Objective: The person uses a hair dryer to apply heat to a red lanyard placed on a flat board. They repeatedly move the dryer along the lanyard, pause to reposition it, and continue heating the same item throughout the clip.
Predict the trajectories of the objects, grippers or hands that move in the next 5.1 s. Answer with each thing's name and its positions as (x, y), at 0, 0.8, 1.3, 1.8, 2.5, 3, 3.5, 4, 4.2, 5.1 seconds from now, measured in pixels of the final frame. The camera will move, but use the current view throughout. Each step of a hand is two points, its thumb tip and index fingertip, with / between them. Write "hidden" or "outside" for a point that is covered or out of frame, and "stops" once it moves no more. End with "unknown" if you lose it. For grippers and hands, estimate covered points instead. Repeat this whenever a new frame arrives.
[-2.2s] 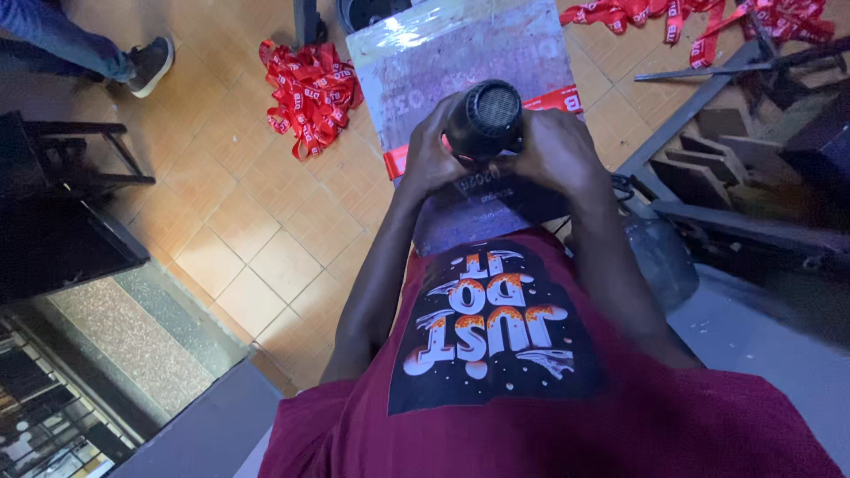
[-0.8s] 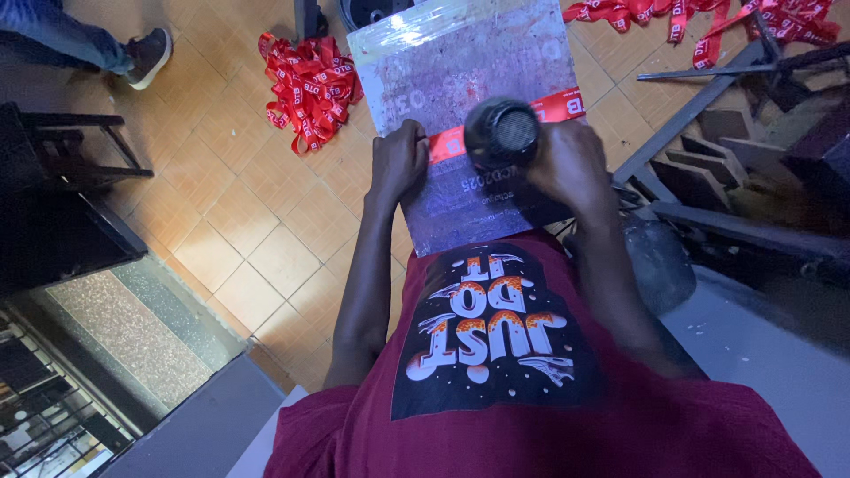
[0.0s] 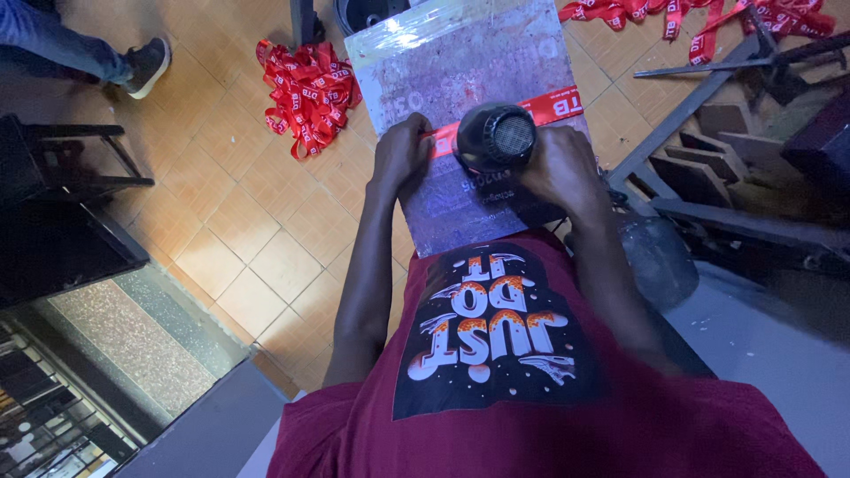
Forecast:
black hair dryer: (498, 139) (521, 118) (487, 136) (520, 133) (524, 126) (543, 123) (502, 125) (531, 122) (496, 133) (493, 155)
red printed lanyard: (449, 138) (469, 139) (529, 113) (468, 139) (471, 138) (486, 131) (453, 146) (474, 138) (448, 146) (446, 147)
left hand: (432, 139)/(428, 131) (436, 147)/(430, 130) (435, 145)/(429, 129) (436, 144)/(428, 127) (438, 148)/(431, 137) (472, 132)/(468, 113) (421, 154)/(413, 137) (437, 150)/(426, 128) (444, 157)/(429, 128) (443, 160)/(429, 128)
right hand: (519, 161)/(528, 155) (532, 150)/(551, 136) (516, 162)/(519, 153) (543, 158)/(549, 151) (543, 154)/(554, 147) (553, 152)/(572, 145) (524, 149)/(531, 140) (557, 151)/(563, 146) (518, 166)/(528, 147) (516, 178)/(523, 168)

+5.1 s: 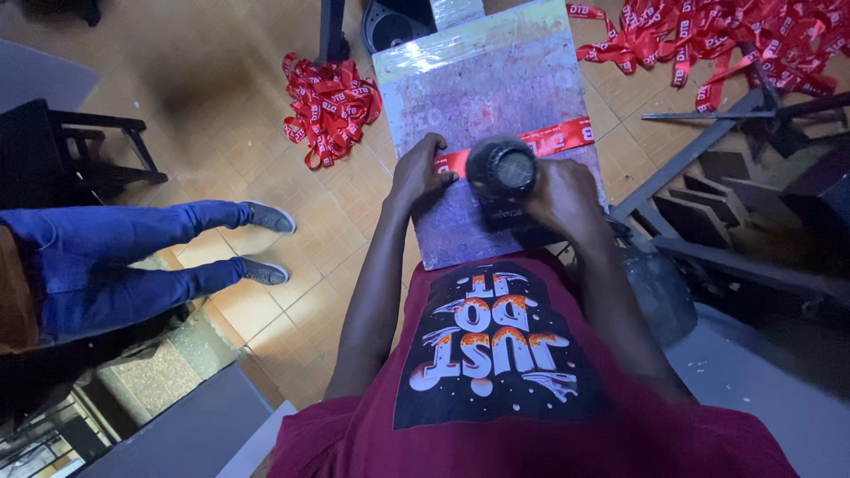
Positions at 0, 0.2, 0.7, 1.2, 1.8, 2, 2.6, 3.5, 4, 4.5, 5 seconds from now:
black hair dryer: (503, 171) (540, 157) (504, 167) (547, 156) (500, 151) (515, 148) (527, 152) (509, 157) (542, 139) (565, 132) (506, 145)
red printed lanyard: (458, 162) (486, 156) (535, 141) (492, 150) (457, 165) (469, 161) (478, 158) (463, 160) (487, 156) (502, 153) (460, 164)
left hand: (454, 174)/(444, 143) (455, 172)/(442, 144) (456, 172)/(446, 144) (475, 153)/(473, 132) (451, 167)/(444, 143) (455, 172)/(445, 142) (456, 176)/(445, 141) (458, 176)/(445, 141) (451, 170)/(446, 143) (487, 153)/(487, 137) (434, 170)/(427, 155)
right hand: (524, 194)/(532, 186) (549, 184)/(569, 179) (532, 191)/(534, 185) (559, 184)/(572, 181) (523, 176)/(528, 168) (537, 173)/(541, 168) (558, 174)/(557, 175) (525, 180)/(538, 170) (553, 170)/(570, 162) (578, 170)/(589, 161) (517, 178)/(535, 159)

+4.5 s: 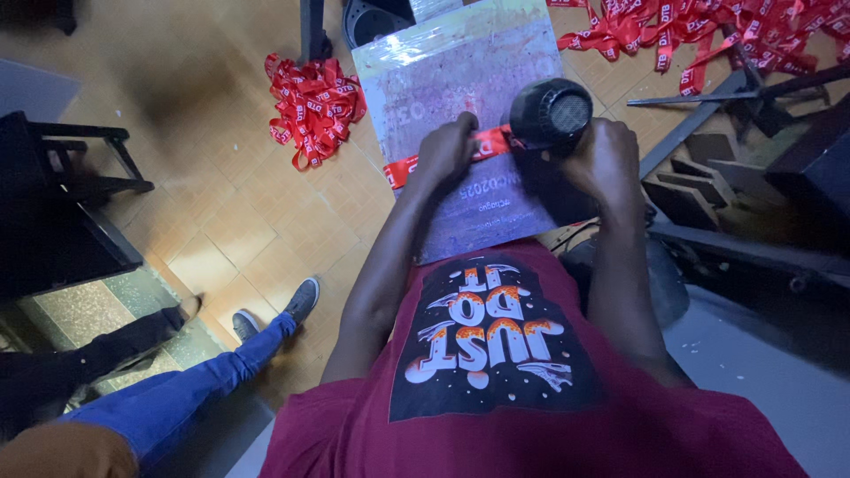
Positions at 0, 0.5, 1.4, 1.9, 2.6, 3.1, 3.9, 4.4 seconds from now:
black hair dryer: (550, 117) (492, 132) (477, 148) (498, 143) (501, 137) (504, 141) (537, 118) (488, 134)
red printed lanyard: (489, 142) (447, 155) (518, 131) (452, 154) (455, 154) (457, 155) (477, 143) (448, 160)
left hand: (474, 143)/(473, 126) (421, 162)/(414, 147) (428, 153)/(417, 143) (428, 155)/(418, 142) (429, 155)/(418, 142) (430, 160)/(419, 144) (425, 150)/(419, 137) (439, 155)/(431, 138)
right hand: (565, 154)/(576, 145) (505, 166)/(521, 146) (505, 168)/(509, 159) (528, 164)/(531, 158) (523, 162)/(532, 153) (518, 171)/(534, 159) (544, 148)/(564, 143) (508, 158)/(519, 151)

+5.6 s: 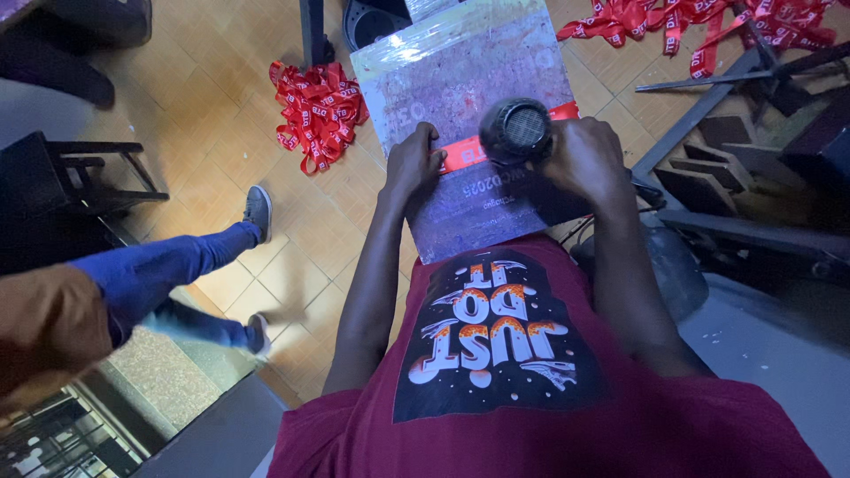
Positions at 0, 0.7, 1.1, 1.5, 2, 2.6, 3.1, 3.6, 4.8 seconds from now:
black hair dryer: (517, 133) (499, 143) (527, 138) (545, 116) (499, 129) (535, 130) (492, 148) (519, 137) (500, 138)
red printed lanyard: (469, 151) (455, 156) (474, 149) (487, 141) (455, 158) (478, 150) (528, 124) (469, 151) (455, 155)
left hand: (444, 152)/(434, 135) (442, 153)/(433, 135) (448, 158)/(442, 138) (475, 137)/(475, 116) (428, 160)/(421, 146) (443, 156)/(438, 138) stops
right hand: (543, 155)/(551, 152) (522, 173)/(531, 156) (550, 160)/(560, 155) (553, 151)/(573, 140) (511, 159)/(532, 146) (556, 158)/(565, 150) (515, 167)/(523, 162) (546, 162)/(553, 157) (512, 166)/(528, 153)

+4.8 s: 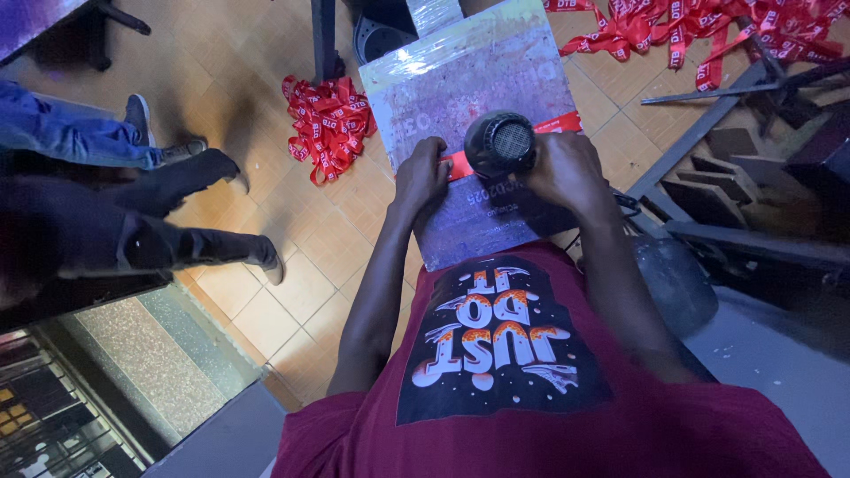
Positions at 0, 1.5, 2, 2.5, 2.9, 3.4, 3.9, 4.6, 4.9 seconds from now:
black hair dryer: (502, 146) (534, 124) (490, 176) (497, 179) stops
red printed lanyard: (460, 163) (456, 151) (481, 135) (490, 136) (475, 134) (477, 126) (473, 132) (477, 129) (481, 119)
left hand: (450, 161)/(444, 146) (414, 145)/(414, 151) (409, 141)/(409, 144) (409, 138)/(411, 142) (409, 131)/(410, 138) (451, 125)/(458, 117) (396, 133)/(391, 148) (381, 150)/(382, 160) (384, 151)/(386, 158)
right hand: (514, 173)/(530, 161) (519, 168)/(545, 125) (481, 213)/(484, 201) (571, 149)/(577, 159) (520, 125)/(524, 129) (487, 108)/(492, 115) (534, 117)/(547, 125) (555, 97)/(561, 105) (566, 83)/(566, 92)

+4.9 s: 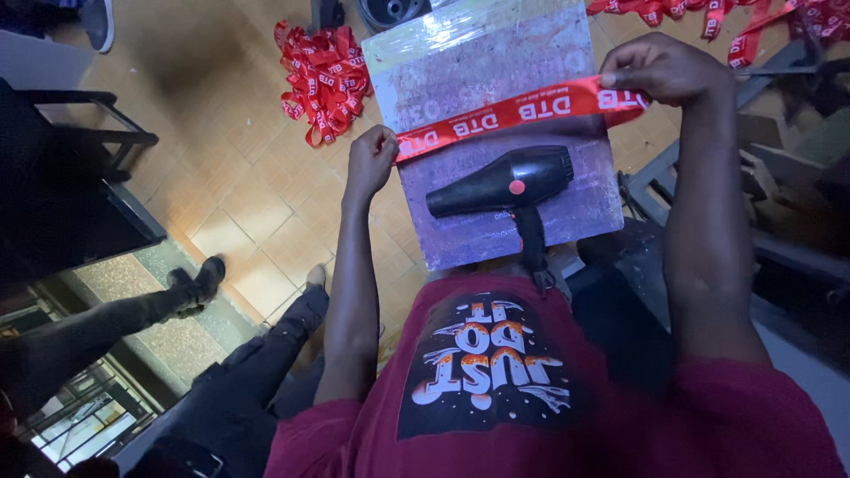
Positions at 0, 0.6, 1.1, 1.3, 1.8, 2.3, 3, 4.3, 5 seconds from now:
black hair dryer: (513, 185) (513, 185) (513, 185) (513, 185) (518, 182) (516, 175) (489, 139) (484, 140) (479, 136)
red printed lanyard: (502, 114) (499, 126) (497, 127) (493, 125) (503, 121) (502, 121) (571, 104) (549, 109) (539, 112)
left hand: (391, 140)/(394, 148) (393, 148)/(392, 144) (401, 156)/(390, 143) (398, 155)/(388, 142) (409, 150)/(392, 138) (402, 155)/(395, 138) (406, 151)/(397, 137) (408, 153)/(400, 139) (410, 158)/(403, 138)
right hand: (605, 82)/(601, 90) (598, 89)/(603, 101) (603, 84)/(610, 76) (584, 119)/(581, 127) (524, 218)/(547, 212) (517, 219)/(535, 211) (467, 186)/(483, 176) (491, 183)/(508, 172) (487, 177)/(509, 166)

